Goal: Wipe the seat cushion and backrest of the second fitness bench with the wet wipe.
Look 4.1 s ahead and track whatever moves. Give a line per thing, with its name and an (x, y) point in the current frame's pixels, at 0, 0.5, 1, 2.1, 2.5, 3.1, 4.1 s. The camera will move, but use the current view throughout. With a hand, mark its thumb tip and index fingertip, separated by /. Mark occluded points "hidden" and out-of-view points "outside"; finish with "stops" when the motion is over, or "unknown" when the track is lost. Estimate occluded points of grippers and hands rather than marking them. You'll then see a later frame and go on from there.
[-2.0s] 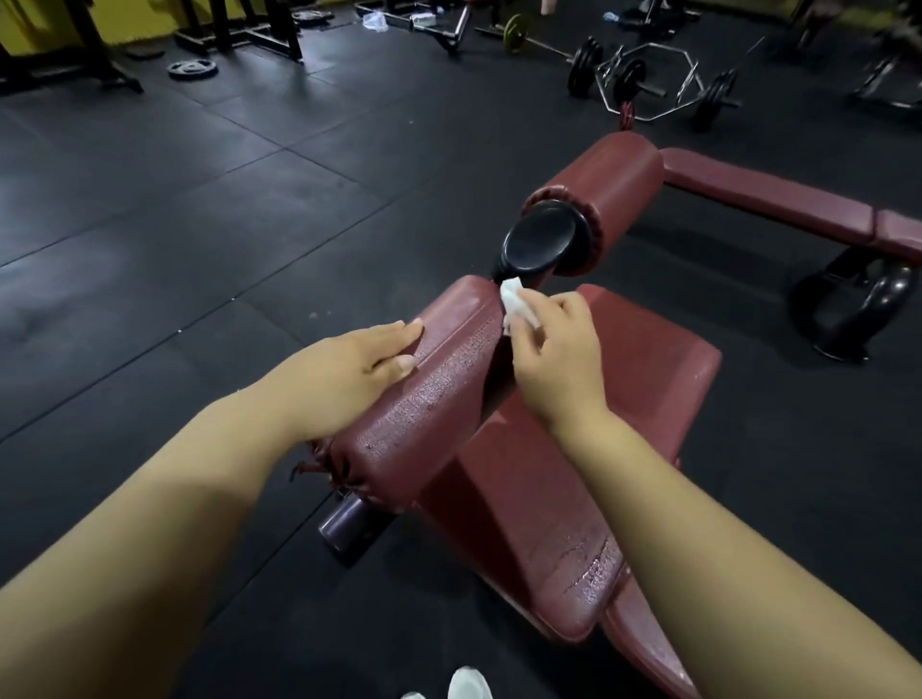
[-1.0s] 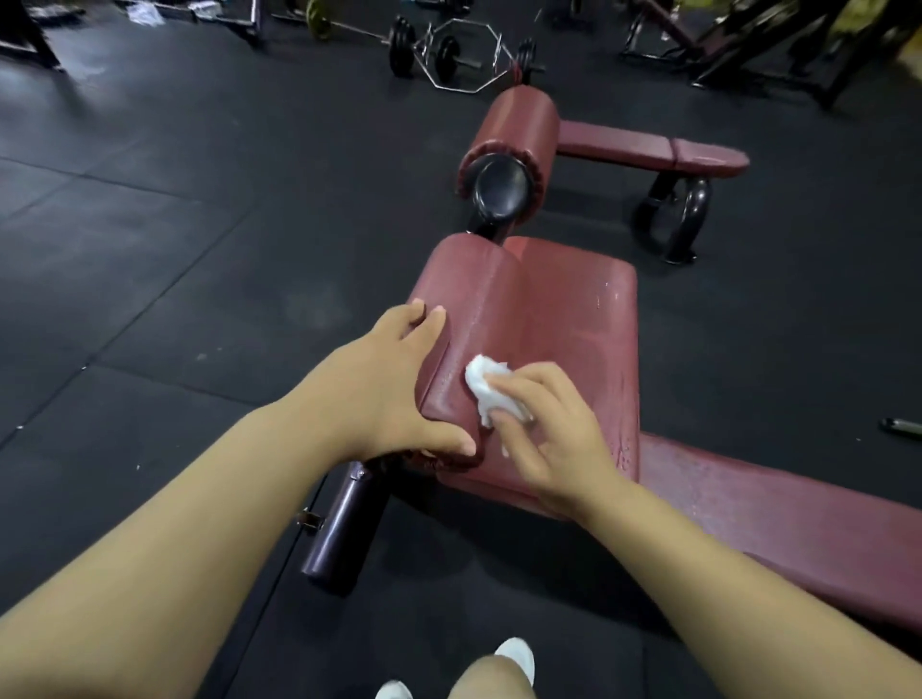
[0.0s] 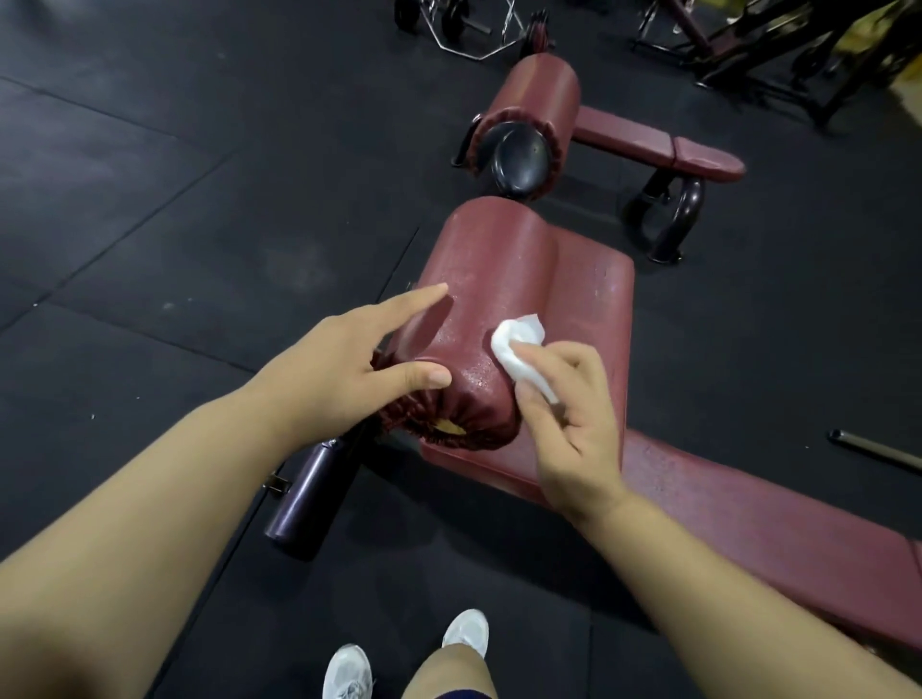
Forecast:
white wet wipe: (520, 352) (508, 267) (463, 273) (505, 316) (532, 308) (430, 310) (524, 247)
maroon padded leg roller: (477, 317) (449, 308) (437, 309) (449, 300) (448, 303) (429, 304) (442, 306)
left hand: (460, 370)/(456, 278) (407, 304)/(411, 247) (415, 362)/(399, 280) (447, 367)/(425, 254) (431, 331)/(425, 258) (412, 364)/(386, 292) (422, 356)/(401, 285)
right hand: (526, 380)/(508, 344) (504, 270)/(486, 231) (468, 268)/(445, 258) (507, 323)/(488, 344) (517, 300)/(510, 302) (438, 322)/(424, 307) (519, 265)/(508, 246)

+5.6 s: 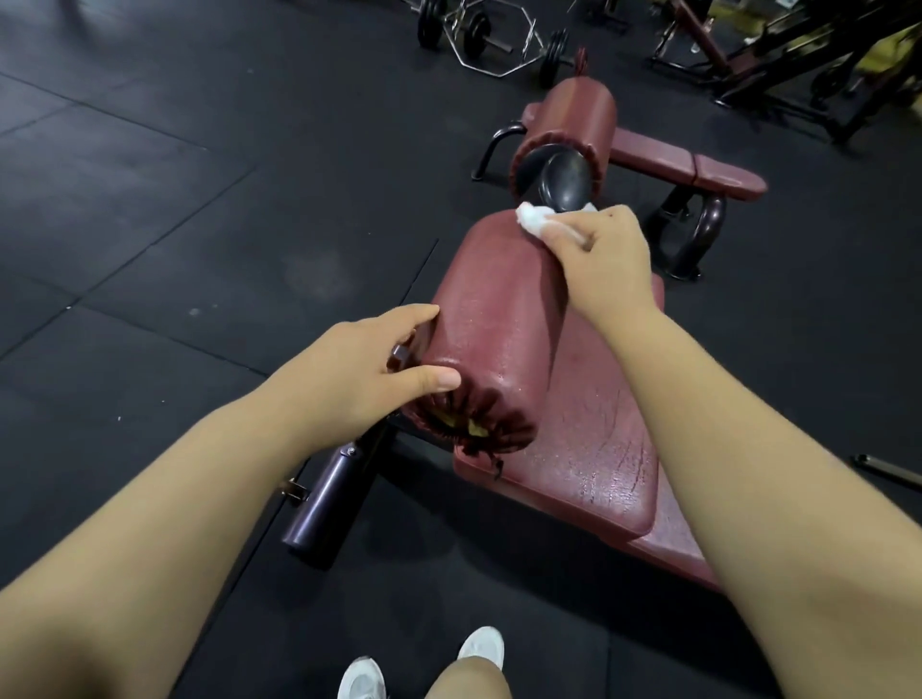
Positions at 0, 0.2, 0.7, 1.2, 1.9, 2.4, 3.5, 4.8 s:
white wet wipe: (542, 221) (524, 281) (576, 229) (566, 254) (576, 328) (496, 240) (284, 7) (508, 76)
left hand: (470, 371)/(448, 301) (468, 376)/(443, 303) (487, 382)/(456, 296) (450, 367)/(450, 316) (458, 384)/(439, 345) (263, 290)/(242, 271) (146, 11)/(149, 10) (494, 31)/(507, 36)
right hand: (533, 219)/(524, 213) (528, 302)/(522, 295) (565, 216)/(557, 239) (565, 269)/(556, 278) (592, 325)/(581, 331) (476, 242)/(506, 195) (286, 1)/(294, 15) (519, 59)/(531, 65)

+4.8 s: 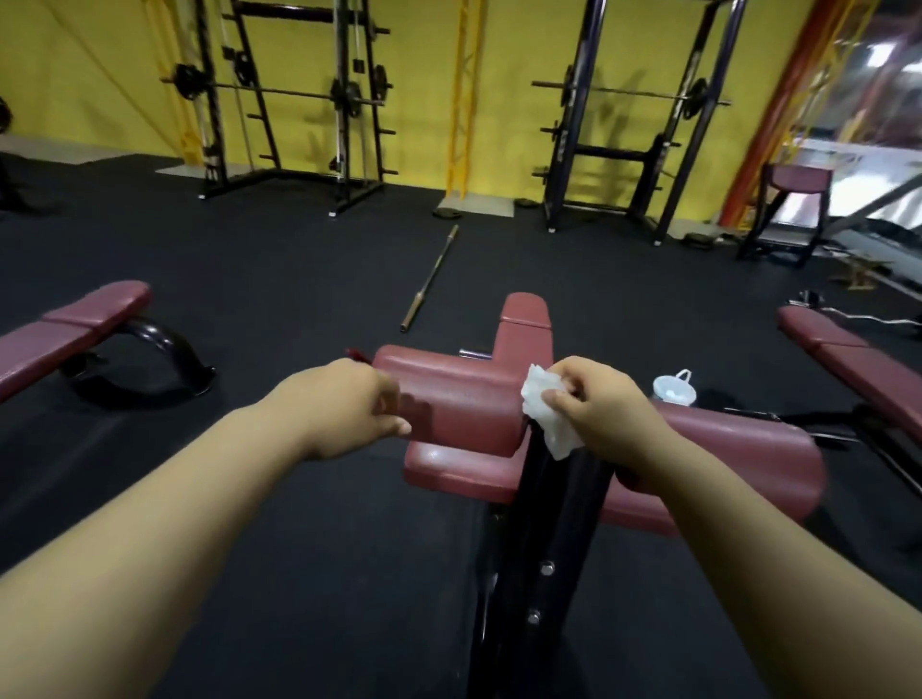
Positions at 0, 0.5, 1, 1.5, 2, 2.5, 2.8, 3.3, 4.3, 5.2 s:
white wet wipe: (546, 408) (527, 382) (506, 392) (399, 374) (418, 369) (401, 378) (486, 374) (474, 350) (412, 349) (467, 362)
maroon padded leg roller: (451, 399) (447, 396) (438, 395) (433, 391) (426, 382) (422, 380) (423, 379) (419, 378) (431, 387) (423, 379)
left hand: (413, 423)/(394, 413) (433, 359)/(452, 345) (418, 356)/(438, 351) (365, 376)/(413, 352) (358, 364)/(413, 348) (356, 352)/(409, 349) (369, 349)/(411, 339) (384, 347)/(390, 336) (377, 355)/(417, 343) (358, 360)/(418, 341)
right hand: (546, 391)/(543, 383) (533, 368)/(527, 367) (509, 389)/(515, 382) (401, 374)/(419, 362) (424, 361)/(438, 364) (409, 369)/(426, 378) (485, 385)/(486, 386) (465, 357)/(469, 370) (404, 358)/(411, 359) (470, 363)/(445, 381)

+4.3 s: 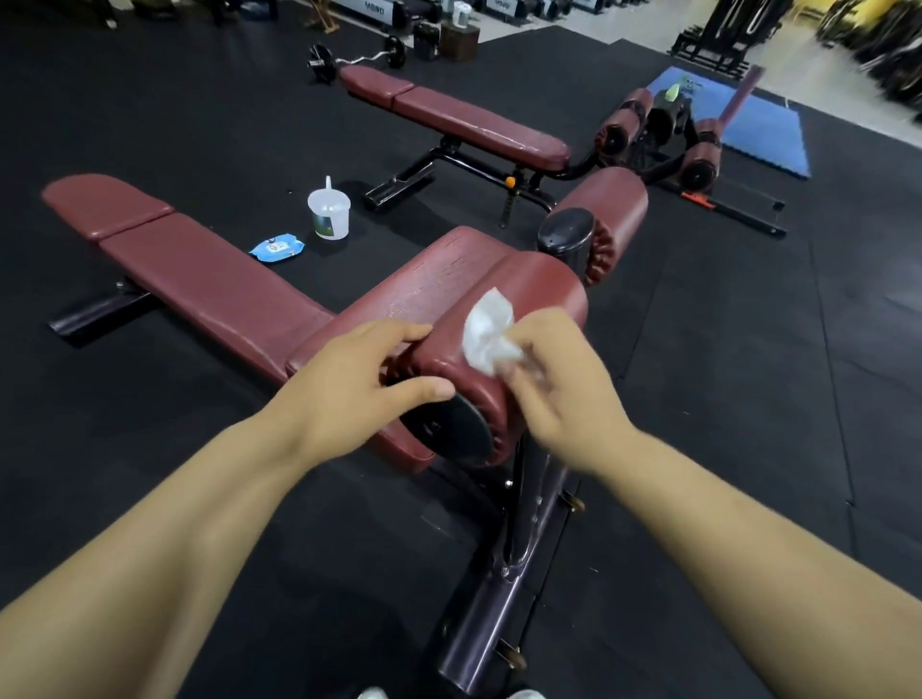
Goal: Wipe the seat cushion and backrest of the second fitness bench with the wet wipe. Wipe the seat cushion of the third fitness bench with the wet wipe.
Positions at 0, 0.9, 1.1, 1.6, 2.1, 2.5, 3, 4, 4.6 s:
white wet wipe: (488, 331) (560, 286) (479, 364) (485, 374) (489, 358) (570, 274) (531, 363) hidden hidden
left hand: (454, 386)/(440, 324) (482, 415)/(467, 317) (452, 402)/(454, 338) (443, 385)/(440, 327) (440, 386)/(432, 336) (459, 400)/(458, 326) (418, 417)/(413, 360) unknown
right hand: (508, 350)/(500, 344) (549, 287)/(565, 327) (504, 382)/(487, 364) (505, 394)/(488, 370) (503, 373)/(490, 370) (570, 290)/(580, 318) (538, 376)/(573, 394) unknown

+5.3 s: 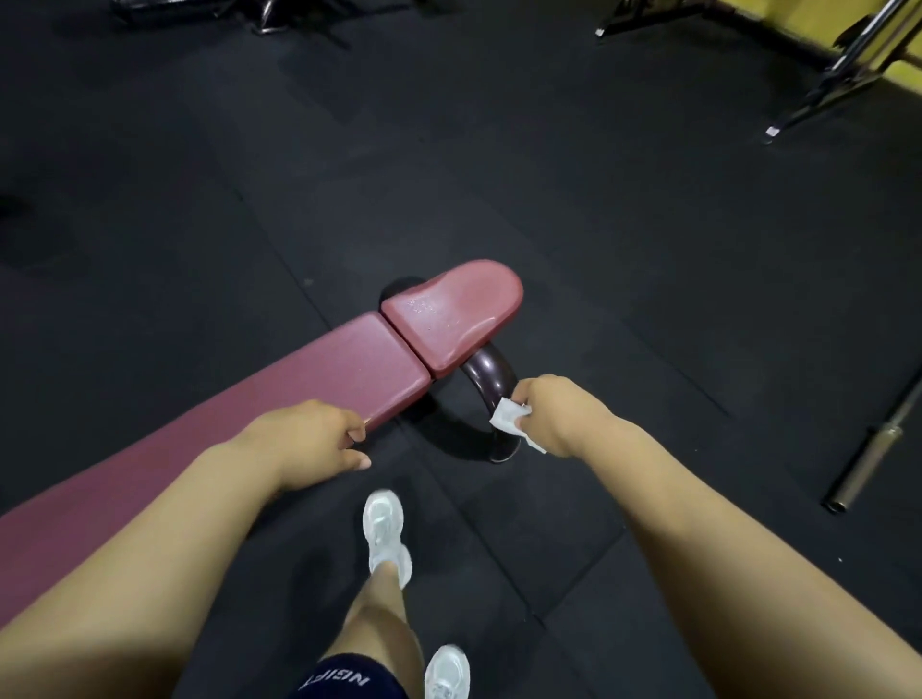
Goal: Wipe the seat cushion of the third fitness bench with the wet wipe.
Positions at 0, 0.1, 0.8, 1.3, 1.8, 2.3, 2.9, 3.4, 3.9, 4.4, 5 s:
white wet wipe: (511, 419) (502, 391) (457, 262) (416, 278) (411, 285) (432, 272) (473, 264) (493, 266) (500, 273) (494, 291) (484, 298)
left hand: (372, 453)/(365, 434) (371, 422)/(361, 408) (384, 293)/(379, 296) (366, 324)/(350, 313) (364, 325)/(351, 319) (409, 298)/(396, 290) (428, 299)/(418, 288) (441, 298)/(430, 284) (441, 298)/(430, 283) (437, 306)/(429, 286) (420, 327)/(416, 308)
right hand: (530, 411)/(515, 408) (515, 384)/(508, 387) (465, 259)/(463, 261) (419, 277)/(415, 272) (416, 286)/(411, 288) (435, 280)/(425, 278) (476, 276)/(467, 268) (494, 277)/(486, 271) (502, 282)/(493, 275) (492, 299)/(492, 299) (483, 308)/(479, 303)

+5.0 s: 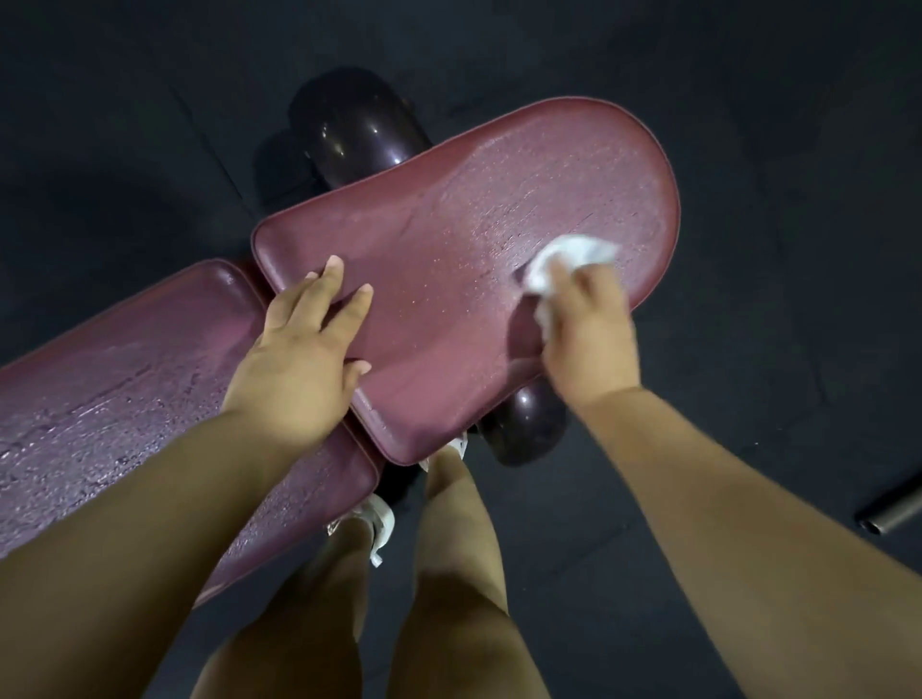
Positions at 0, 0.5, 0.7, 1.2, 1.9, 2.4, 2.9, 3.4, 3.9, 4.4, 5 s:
white wet wipe: (566, 265) (473, 221) (510, 190) (427, 168) (255, 236) (122, 385) (149, 380) (159, 436) (189, 472) (263, 454) (230, 553)
left hand: (365, 360)/(362, 280) (307, 342)/(281, 258) (301, 334)/(283, 253) (258, 347)/(210, 264) (203, 392)/(157, 315) (133, 446)/(62, 356) (122, 464)/(72, 365) (130, 485)/(91, 409) (144, 528)/(113, 456) (152, 568)/(111, 504) (147, 565)/(111, 499)
right hand: (554, 301)/(548, 273) (463, 241)/(479, 260) (479, 232)/(482, 186) (407, 208)/(399, 166) (293, 276)/(250, 252) (140, 422)/(137, 410) (174, 429)/(158, 411) (151, 466)/(188, 452) (198, 491)/(205, 473) (281, 485)/(263, 440) (273, 573)/(244, 545)

